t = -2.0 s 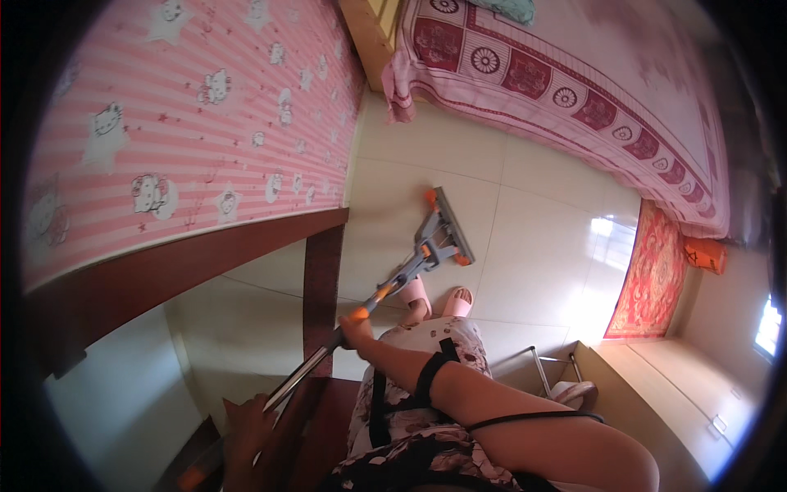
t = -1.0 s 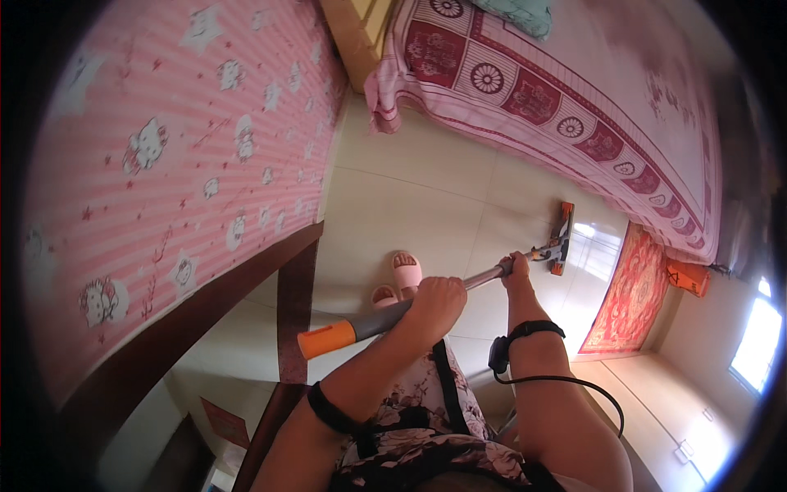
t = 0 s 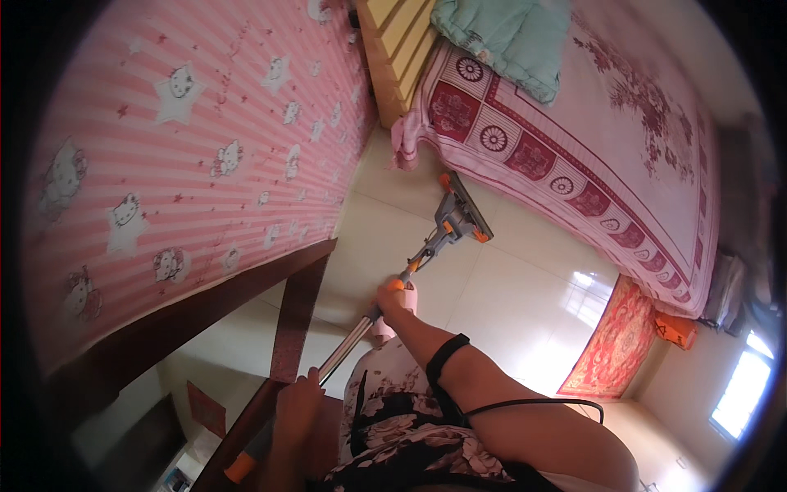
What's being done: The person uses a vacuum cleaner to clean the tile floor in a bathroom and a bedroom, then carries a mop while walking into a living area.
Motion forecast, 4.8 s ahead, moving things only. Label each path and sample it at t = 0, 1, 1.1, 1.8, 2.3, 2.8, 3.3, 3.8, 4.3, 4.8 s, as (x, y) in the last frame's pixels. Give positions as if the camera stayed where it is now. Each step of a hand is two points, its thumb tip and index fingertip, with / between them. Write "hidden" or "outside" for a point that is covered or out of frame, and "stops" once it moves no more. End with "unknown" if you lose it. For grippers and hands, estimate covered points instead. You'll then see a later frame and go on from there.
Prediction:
gray and orange sponge mop: (373, 316) (364, 298) (354, 301) (337, 336) (337, 314) (339, 306) (341, 344) (335, 304) stops
left hand: (316, 388)/(311, 381) (314, 352)/(309, 339) (306, 357)/(300, 344) (299, 433)/(295, 426) (292, 423)/(287, 409) (301, 413)/(296, 400) (302, 453)/(301, 452) (314, 439)/(308, 439) (314, 421)/(313, 418) (310, 420)/(310, 416)
right hand: (380, 288)/(385, 289) (386, 263)/(392, 264) (375, 267)/(381, 269) (332, 337)/(340, 336) (335, 314)/(340, 316) (333, 314)/(345, 308) (322, 365)/(327, 363) (317, 319)/(320, 325) (319, 315)/(322, 323) (322, 314)/(323, 322)

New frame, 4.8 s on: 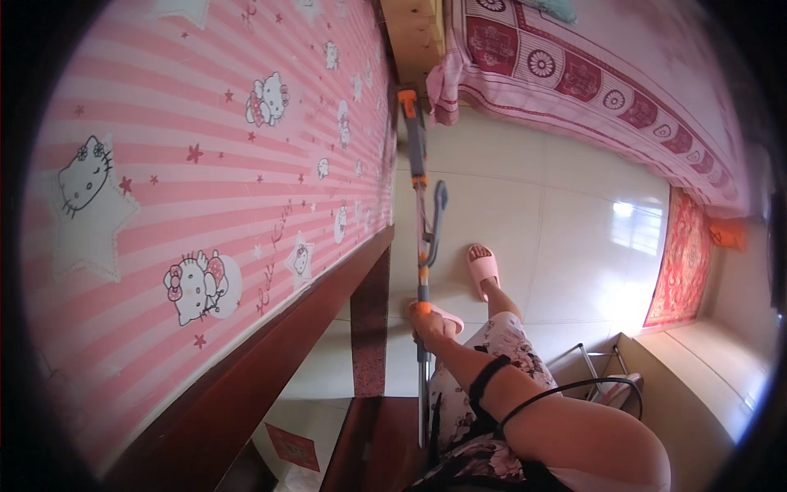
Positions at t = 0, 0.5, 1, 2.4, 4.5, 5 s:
gray and orange sponge mop: (423, 289) (436, 292) (420, 273) (413, 257) (425, 314) (414, 407)
left hand: (426, 434)/(424, 428) (434, 437)/(430, 431) (432, 410)/(424, 416) (408, 374)/(400, 378) outside outside
right hand: (409, 309)/(413, 319) (421, 311)/(424, 319) (407, 295)/(411, 301) (399, 276)/(403, 281) (423, 274)/(432, 272) (413, 358)/(421, 348)

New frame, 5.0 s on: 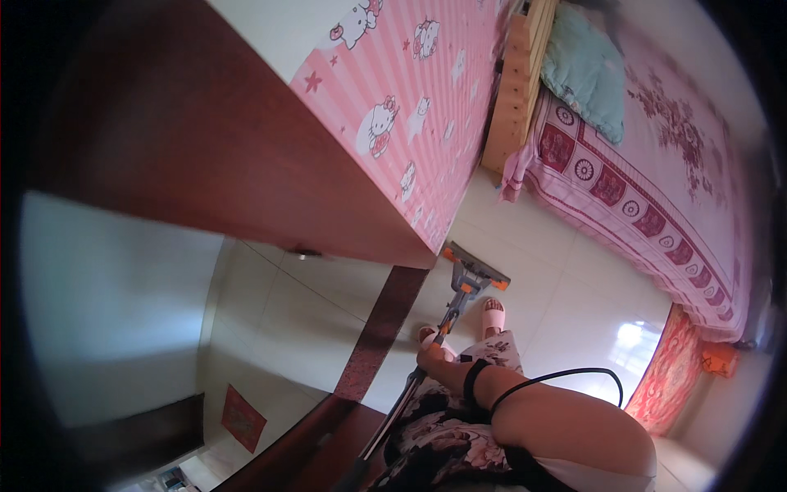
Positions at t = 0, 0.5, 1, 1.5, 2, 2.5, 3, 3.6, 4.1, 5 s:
gray and orange sponge mop: (421, 369) (450, 365) (492, 359) (402, 396) (345, 374) (431, 374) (326, 364) (368, 364) (422, 375) (320, 348)
left hand: outside outside/(334, 487) (410, 466)/(397, 453) (276, 491)/(273, 478) (212, 439)/(207, 422) (319, 423)/(318, 406) (211, 385)/(211, 379) (248, 374)/(254, 354) (321, 385)/(332, 367) (197, 334)/(205, 320)
right hand: (421, 351)/(429, 348) (453, 329)/(456, 332) (489, 332)/(491, 338) (400, 367)/(403, 377) (364, 351)/(373, 357) (448, 352)/(450, 358) (344, 347)/(355, 357) (394, 347)/(404, 355) (432, 365)/(438, 366) (310, 334)/(316, 341)

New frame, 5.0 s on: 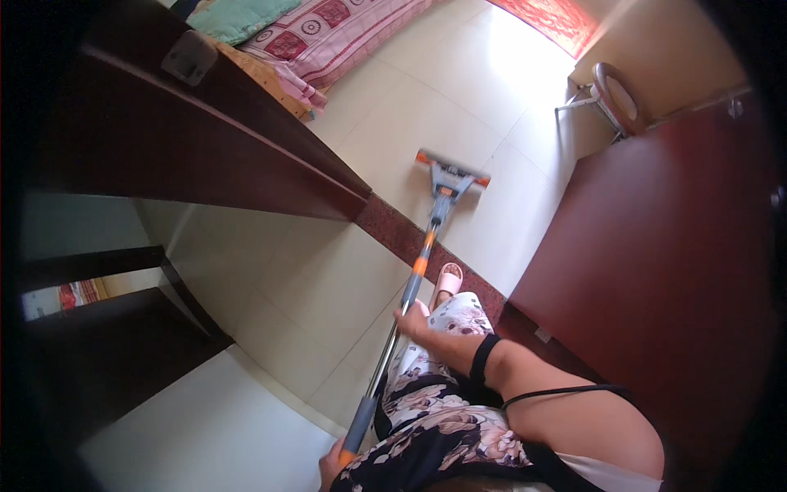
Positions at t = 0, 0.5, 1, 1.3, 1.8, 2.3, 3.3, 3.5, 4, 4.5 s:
gray and orange sponge mop: (409, 295) (499, 210) (494, 296) (477, 310) (451, 264) (489, 337) (538, 132) (546, 87) (538, 75) (522, 117)
left hand: (359, 451)/(344, 434) (470, 298)/(466, 285) (452, 266)/(444, 270) (487, 318)/(474, 316) (446, 253)/(441, 251) (475, 320)/(463, 321) (531, 136)/(532, 140) (538, 101)/(538, 101) (528, 96)/(522, 99) (510, 146)/(505, 123)
right hand: (396, 311)/(407, 308) (491, 230)/(492, 234) (476, 405)/(478, 412) (435, 450)/(441, 454) (458, 404)/(468, 392) (521, 471)/(523, 466) (506, 236)/(506, 234) (519, 132)/(520, 136) (518, 96)/(511, 100) (505, 162)/(495, 174)

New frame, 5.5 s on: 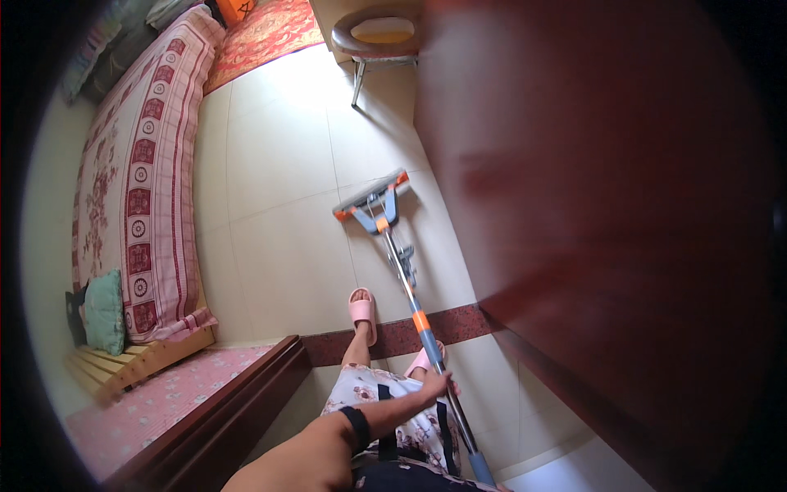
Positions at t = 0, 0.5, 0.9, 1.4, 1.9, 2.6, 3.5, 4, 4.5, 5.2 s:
gray and orange sponge mop: (428, 341) (396, 228) (414, 303) (352, 262) (321, 176) (317, 220) (415, 219) (415, 300) (462, 415) (401, 408)
left hand: (451, 369)/(448, 369) (403, 224)/(400, 235) (430, 329)/(424, 332) (363, 289)/(364, 293) (320, 184)/(316, 186) (322, 246)/(319, 247) (422, 227)/(417, 233) (426, 327)/(414, 322) (477, 443)/(459, 436) (391, 348)/(388, 348)
right hand: (480, 474)/(485, 478) (427, 349)/(428, 361) (445, 454)/(449, 459) (397, 407)/(405, 407) (302, 279)/(308, 292) (320, 350)/(330, 359) (449, 338)/(450, 347) (446, 447)/(447, 452) outside outside

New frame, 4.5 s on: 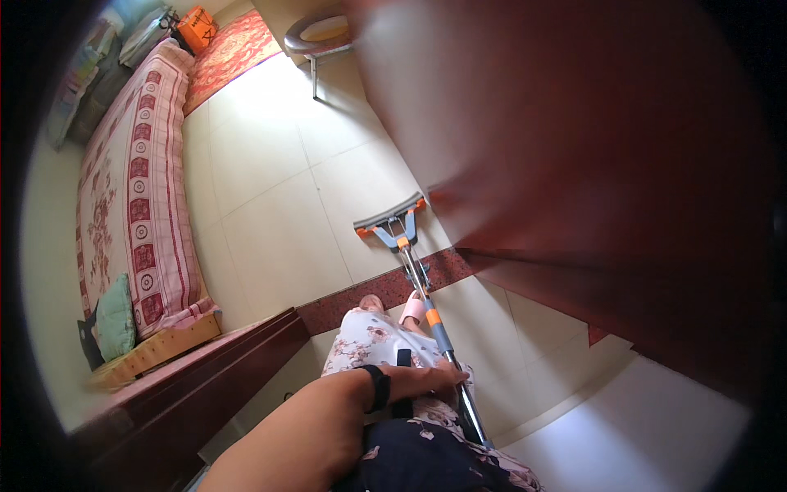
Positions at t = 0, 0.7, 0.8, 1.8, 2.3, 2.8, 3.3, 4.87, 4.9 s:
gray and orange sponge mop: (440, 336) (364, 312) (381, 325) (547, 427) (461, 333) (519, 410) (582, 467) (657, 343) (652, 341)
left hand: (466, 370)/(449, 368) (359, 274)/(358, 275) (370, 282)/(369, 283) (515, 365)/(509, 366) (429, 281)/(426, 274) (487, 365)/(483, 360) (552, 433)/(550, 429) (603, 342)/(609, 334) (598, 341)/(604, 333)
right hand: (494, 458)/(501, 462) (407, 439)/(414, 396) (416, 433)/(432, 405) outside (490, 436)/(506, 434) outside outside (719, 343)/(718, 335) (712, 339)/(712, 332)

